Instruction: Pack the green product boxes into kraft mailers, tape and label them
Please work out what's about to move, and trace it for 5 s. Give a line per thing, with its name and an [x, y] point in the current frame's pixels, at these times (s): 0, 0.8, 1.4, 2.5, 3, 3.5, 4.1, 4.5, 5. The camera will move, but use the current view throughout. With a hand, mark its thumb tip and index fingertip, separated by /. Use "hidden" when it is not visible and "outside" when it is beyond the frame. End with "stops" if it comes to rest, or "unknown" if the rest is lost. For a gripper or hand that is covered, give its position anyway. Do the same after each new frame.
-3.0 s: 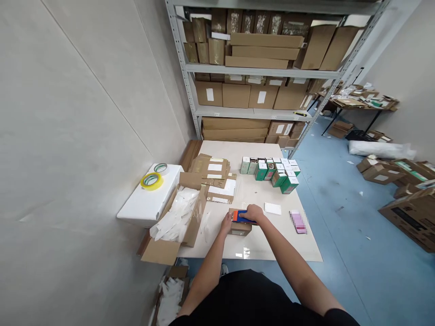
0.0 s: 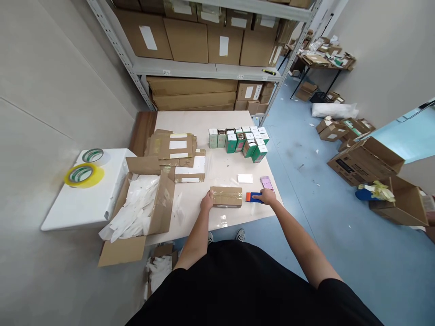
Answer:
small kraft mailer box: [226, 197] [223, 194] [221, 193] [219, 194] [220, 192] [220, 192] [220, 186] stops
orange and blue tape dispenser: [254, 197] [203, 193] [236, 189] [250, 194] [254, 196] stops
right hand: [252, 197]/[260, 198] [202, 193]/[212, 190] [234, 189]/[243, 188] [253, 200]/[250, 197] [237, 190]/[235, 188] [231, 184]/[229, 184] [246, 173]/[246, 167] [250, 179]/[251, 177] [253, 178]/[253, 178]

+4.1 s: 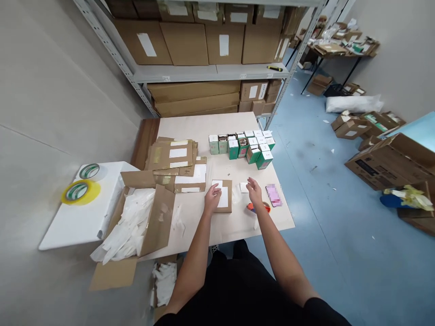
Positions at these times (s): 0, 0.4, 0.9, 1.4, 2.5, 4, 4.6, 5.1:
folded strip of white labels: [244, 187] [249, 187] [248, 190] [250, 186] [256, 183] [261, 187] stops
single white label: hidden hidden hidden hidden [265, 177] [241, 185] [231, 186] [201, 200]
left hand: [220, 191]/[218, 184] [245, 187]/[243, 184] [246, 193]/[244, 189] [248, 184]/[250, 178] [258, 177]/[255, 175] [242, 186]/[238, 179] [231, 188]/[233, 185] [198, 210]/[201, 208]
right hand: [248, 185]/[248, 178] [255, 188]/[256, 186] [258, 187]/[258, 187] [260, 178]/[261, 181] [281, 173]/[279, 173] [244, 185]/[241, 186] [239, 188]/[237, 190] [200, 210]/[203, 206]

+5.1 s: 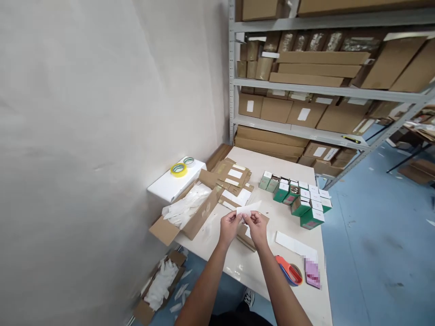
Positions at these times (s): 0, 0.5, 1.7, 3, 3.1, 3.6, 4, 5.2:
single white label: [247, 209] [127, 235] [60, 308] [256, 217] [254, 220] [249, 225] [248, 225] [259, 234]
translucent label backing paper: hidden [174, 229] [119, 284] hidden hidden hidden hidden hidden
left hand: [243, 215]/[244, 216] [113, 244]/[124, 244] [56, 310]/[68, 310] [248, 224]/[244, 219] [246, 226]/[244, 222] [241, 230]/[242, 229] [241, 229]/[242, 228] [249, 236]/[250, 238]
right hand: [245, 215]/[246, 215] [176, 231]/[182, 233] [120, 270]/[125, 278] [255, 224]/[257, 229] unknown

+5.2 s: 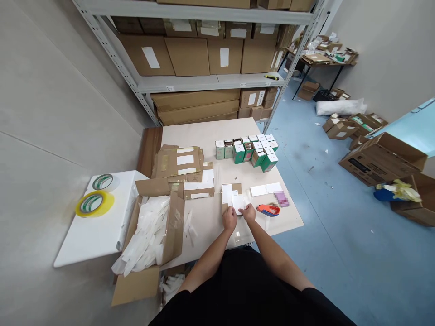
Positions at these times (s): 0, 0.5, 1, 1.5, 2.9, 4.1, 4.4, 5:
small kraft mailer box: [232, 197] [232, 197] [229, 198] [223, 199] [178, 268] outside outside outside
single white label: [240, 203] [240, 204] [234, 204] [214, 202] hidden hidden hidden hidden
left hand: [233, 211]/[235, 211] [234, 211]/[233, 206] [232, 213]/[233, 203] [216, 212]/[216, 206] outside unknown
right hand: [240, 210]/[246, 209] [240, 210]/[247, 211] [237, 211]/[237, 208] [231, 210]/[233, 203] [218, 296]/[200, 278] unknown

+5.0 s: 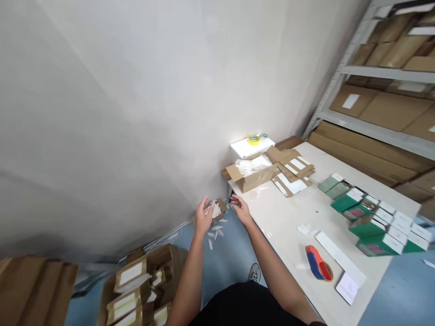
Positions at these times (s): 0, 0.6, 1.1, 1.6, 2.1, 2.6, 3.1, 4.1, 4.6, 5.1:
orange and blue tape dispenser: [318, 264] [318, 264] [318, 264] [317, 262] [316, 260] [337, 231] [326, 207] [274, 168] [261, 145] [246, 145]
left hand: [213, 204]/[208, 196] [283, 180]/[281, 172] [303, 173]/[306, 170] [318, 202]/[321, 203] [306, 206]/[306, 207] [351, 214]/[353, 213] [335, 196]/[331, 198] [271, 138]/[274, 142] [235, 125]/[233, 117] [217, 130]/[216, 126]
right hand: [232, 205]/[230, 196] [299, 189]/[300, 183] [324, 191]/[331, 189] unknown

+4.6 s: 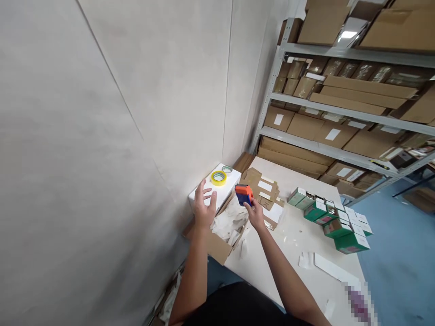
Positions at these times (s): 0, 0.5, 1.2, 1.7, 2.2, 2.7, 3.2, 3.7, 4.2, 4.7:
orange and blue tape dispenser: [245, 195] [215, 192] [213, 187] stops
folded strip of white labels: [336, 271] [336, 271] [336, 271] [336, 271] [329, 264] [322, 257] stops
green and white product box: [352, 243] [352, 243] [352, 243] [352, 243] [352, 243] [352, 243] [349, 237] [347, 235] [326, 230] [284, 239]
left hand: [214, 194]/[204, 180] [177, 204]/[171, 195] [258, 193]/[256, 186] [331, 222]/[327, 214] [331, 231]/[325, 226] [338, 233]/[333, 228] [356, 237]/[349, 230] [360, 241]/[351, 229] [330, 232]/[327, 224] [289, 239]/[286, 234]
right hand: [245, 203]/[245, 201] [216, 197]/[216, 195] [273, 209]/[275, 200] [352, 266]/[354, 262] [344, 271]/[343, 271] [340, 266]/[335, 260] [362, 242]/[364, 238] [358, 242]/[358, 238] [338, 238]/[337, 233] [295, 241]/[293, 242]

